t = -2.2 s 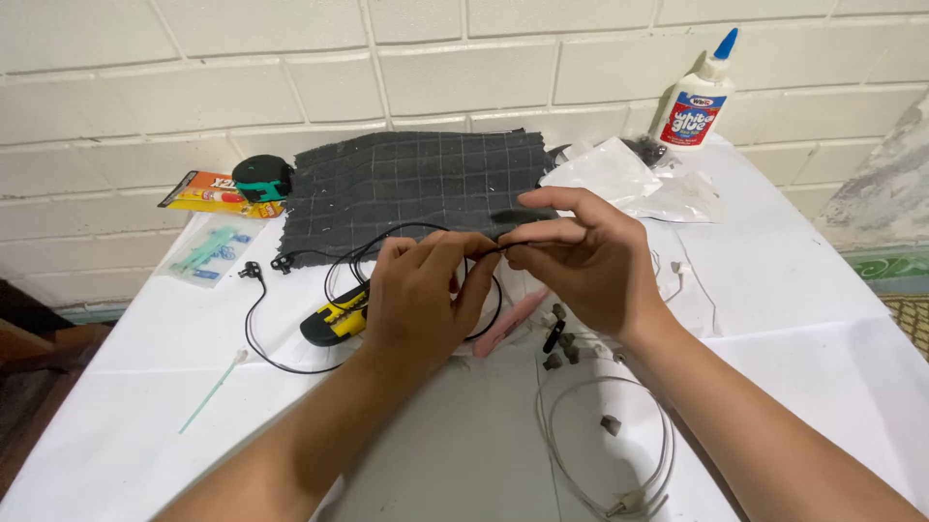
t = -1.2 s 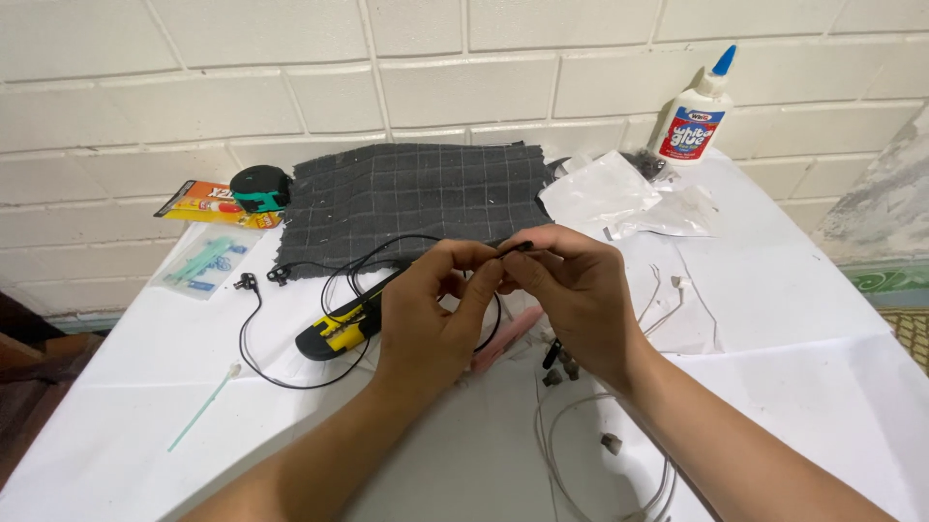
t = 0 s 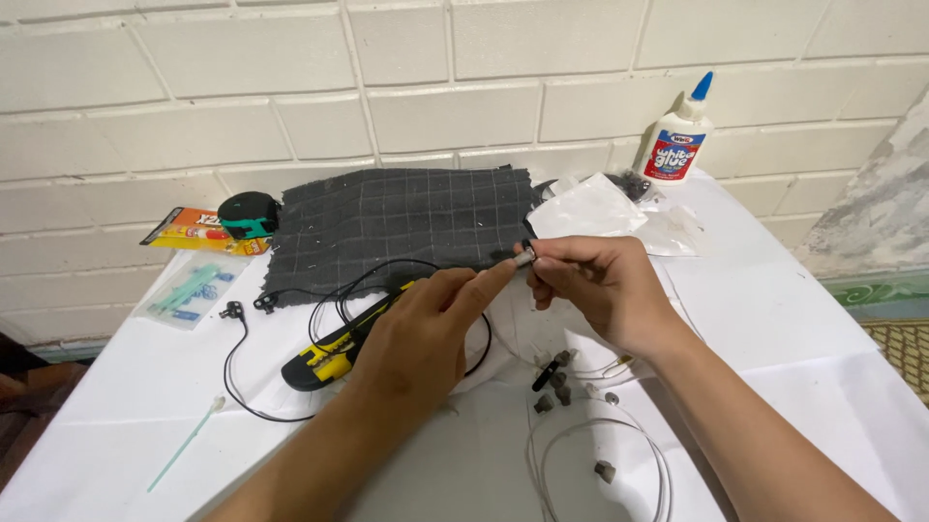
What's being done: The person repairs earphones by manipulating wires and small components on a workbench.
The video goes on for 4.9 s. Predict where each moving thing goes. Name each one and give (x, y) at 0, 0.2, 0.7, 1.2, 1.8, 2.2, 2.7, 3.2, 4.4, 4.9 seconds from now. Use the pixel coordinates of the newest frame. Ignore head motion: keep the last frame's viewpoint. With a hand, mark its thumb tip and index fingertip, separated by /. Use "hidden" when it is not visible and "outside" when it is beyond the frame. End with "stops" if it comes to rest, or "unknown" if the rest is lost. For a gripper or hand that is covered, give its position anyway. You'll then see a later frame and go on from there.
small black earphone piece with thin wire: (528, 252) (529, 255) (524, 263) (524, 265) stops
left hand: (468, 302)/(503, 265) (467, 300)/(504, 261) (461, 298)/(495, 263) (456, 300)/(498, 263) (451, 303)/(492, 262) (469, 305)/(505, 279) (457, 310)/(503, 273) (447, 313)/(496, 270) (455, 318)/(504, 279) (442, 309)/(495, 265)
right hand: (539, 266)/(523, 251) (538, 277)/(521, 249) (535, 285)/(520, 260) (535, 286)/(517, 263) (534, 289)/(517, 265) (533, 291)/(517, 266) (537, 287)/(522, 264) (532, 290)/(516, 265) stops

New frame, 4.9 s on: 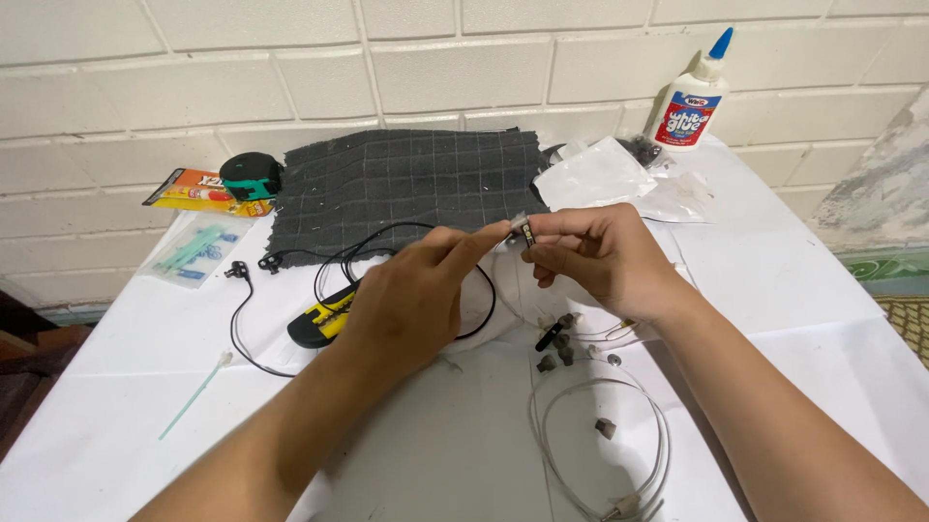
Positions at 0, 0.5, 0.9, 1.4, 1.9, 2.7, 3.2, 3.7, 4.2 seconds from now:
pink toothbrush: (512, 226) (459, 216) (460, 257) (457, 265) (467, 270) (484, 250) (493, 245) (494, 235) (493, 236)
small black earphone piece with thin wire: (527, 232) (527, 228) (509, 239) (518, 251) (516, 250) (561, 213) (541, 204) (544, 205) (532, 207)
left hand: (448, 269)/(502, 225) (440, 247)/(465, 186) (509, 259)/(502, 250) (498, 252)/(504, 258) (478, 261)/(489, 256) (500, 267)/(493, 235) (496, 253)/(509, 229) (500, 246)/(505, 232) (487, 251)/(499, 223)
right hand: (537, 257)/(520, 233) (537, 250)/(521, 227) (508, 263)/(498, 235) (514, 263)/(512, 246) (501, 262)/(506, 258) (547, 204)/(533, 243) (555, 200)/(534, 236) (550, 195)/(531, 232) (542, 204)/(530, 229)

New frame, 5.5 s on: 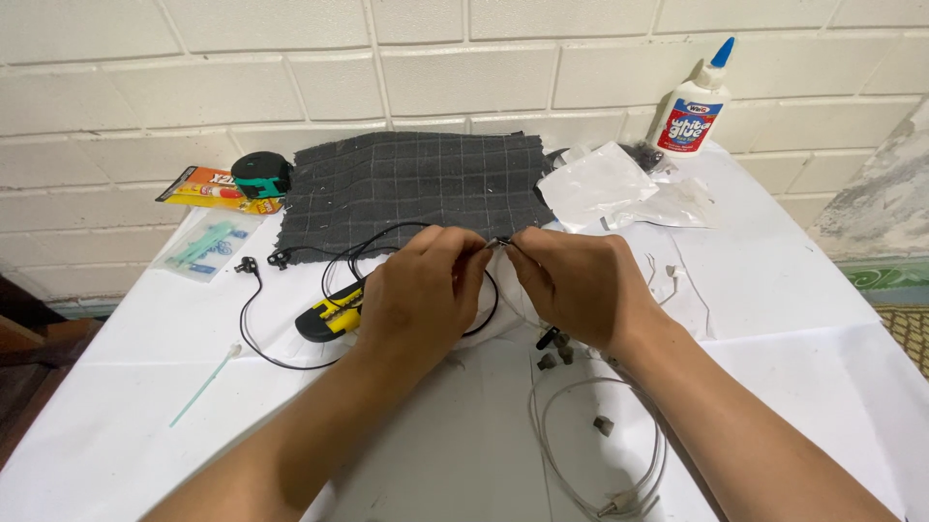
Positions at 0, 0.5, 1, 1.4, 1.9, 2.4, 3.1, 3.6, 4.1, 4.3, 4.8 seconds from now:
pink toothbrush: (488, 244) (487, 238) (493, 234) (491, 226) (501, 232) (515, 230) (513, 231) (505, 227) (486, 233) (507, 231) (515, 232)
small black earphone piece with thin wire: (502, 241) (507, 233) (512, 228) (516, 221) (519, 221) (528, 212) stops
left hand: (484, 253)/(481, 248) (480, 243)/(481, 246) (488, 238)/(491, 233) (481, 237)/(495, 214) (483, 249)/(503, 222) (498, 256)/(514, 227) (502, 259)/(517, 231) (490, 252)/(508, 223) (484, 246)/(495, 214) (494, 259)/(518, 228) (494, 260)/(516, 229)
right hand: (515, 243)/(538, 275) (518, 230)/(518, 260) (525, 226)/(509, 259) (532, 220)/(515, 252) (530, 219)/(511, 251) (542, 213)/(521, 244) stops

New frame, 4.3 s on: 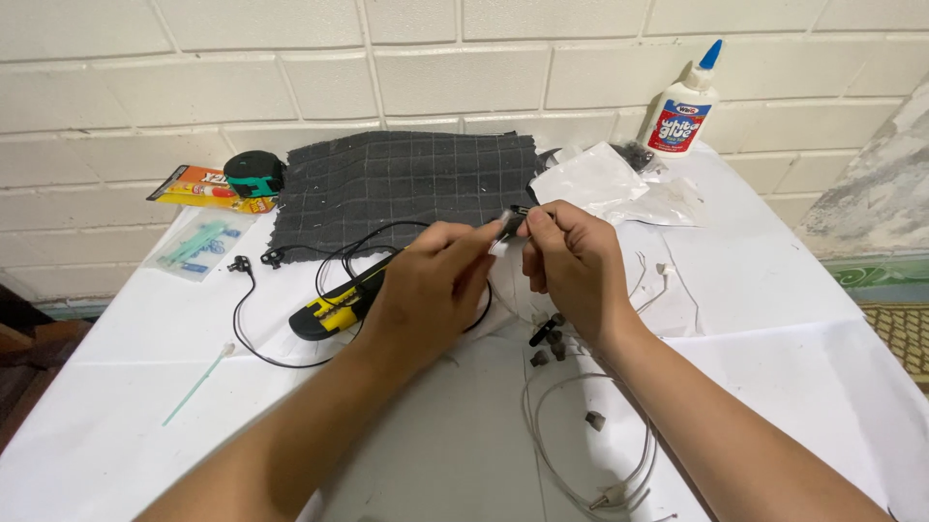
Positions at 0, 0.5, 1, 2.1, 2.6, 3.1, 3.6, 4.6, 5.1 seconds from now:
pink toothbrush: (499, 229) (507, 230) (508, 228) (469, 230) (448, 247) stops
small black earphone piece with thin wire: (520, 210) (521, 210) (520, 214) (516, 212) (498, 237) (499, 239) (496, 238) (496, 240) (504, 244)
left hand: (486, 257)/(509, 226) (487, 257)/(508, 226) (486, 258)/(509, 227) (472, 234)/(481, 192) (494, 237)/(493, 244) (485, 238)/(486, 247) stops
right hand: (535, 210)/(518, 240) (534, 210)/(515, 238) (532, 214)/(514, 241) (534, 214)/(513, 242) (502, 236)/(492, 274) (498, 236)/(494, 239) (503, 237)/(504, 240) (505, 245)/(501, 241) (508, 252)/(495, 250)

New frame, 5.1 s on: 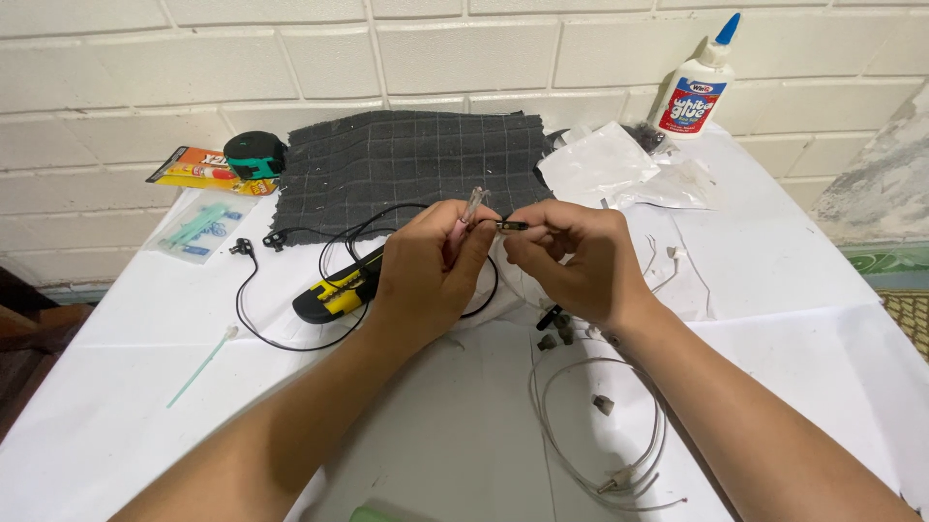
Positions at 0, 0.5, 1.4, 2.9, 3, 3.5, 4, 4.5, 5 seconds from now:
right hand: (516, 235)/(503, 232) (512, 230)/(505, 228) (516, 223)/(506, 230) (517, 225)/(503, 226) (516, 225)/(500, 229) (514, 229)/(499, 231) (512, 229)/(501, 233) (509, 220)/(502, 249) (507, 225)/(503, 253)

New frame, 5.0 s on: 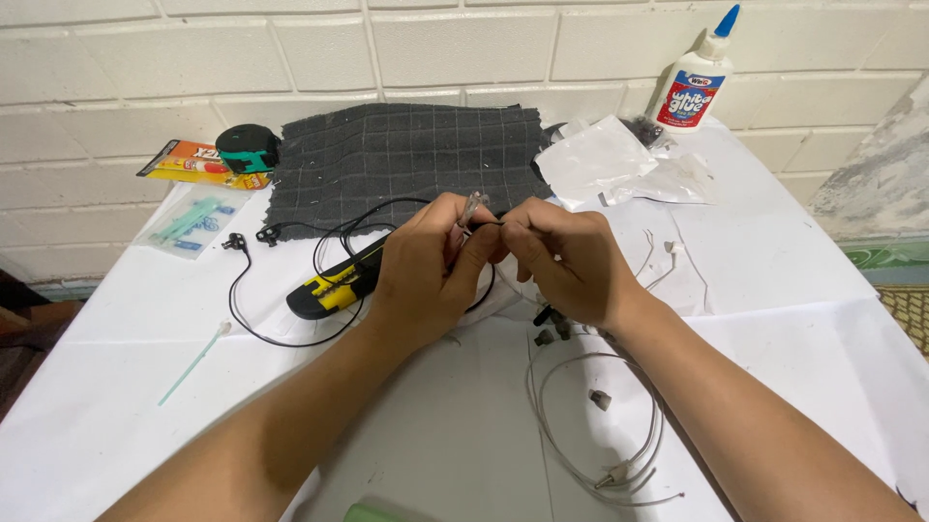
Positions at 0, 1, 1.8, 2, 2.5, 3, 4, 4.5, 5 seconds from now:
pink toothbrush: (460, 228) (465, 224) (499, 217) (493, 214) (492, 215) (488, 216) (492, 214) (481, 206) (470, 197)
small black earphone piece with thin wire: (501, 222) (504, 218) (515, 203) (510, 207) (507, 211) (507, 206) stops
left hand: (489, 227)/(490, 233) (490, 217)/(493, 236) (507, 224)/(508, 233) (493, 220)/(500, 237) (495, 224)/(493, 246) (486, 221)/(478, 265) (493, 221)/(482, 254) (481, 216)/(472, 245) (476, 210)/(472, 232)
right hand: (505, 219)/(501, 248) (511, 211)/(501, 246) (531, 191)/(516, 230) (523, 193)/(517, 230) (520, 201)/(521, 230) (521, 194)/(518, 228) (526, 197)/(510, 235) stops

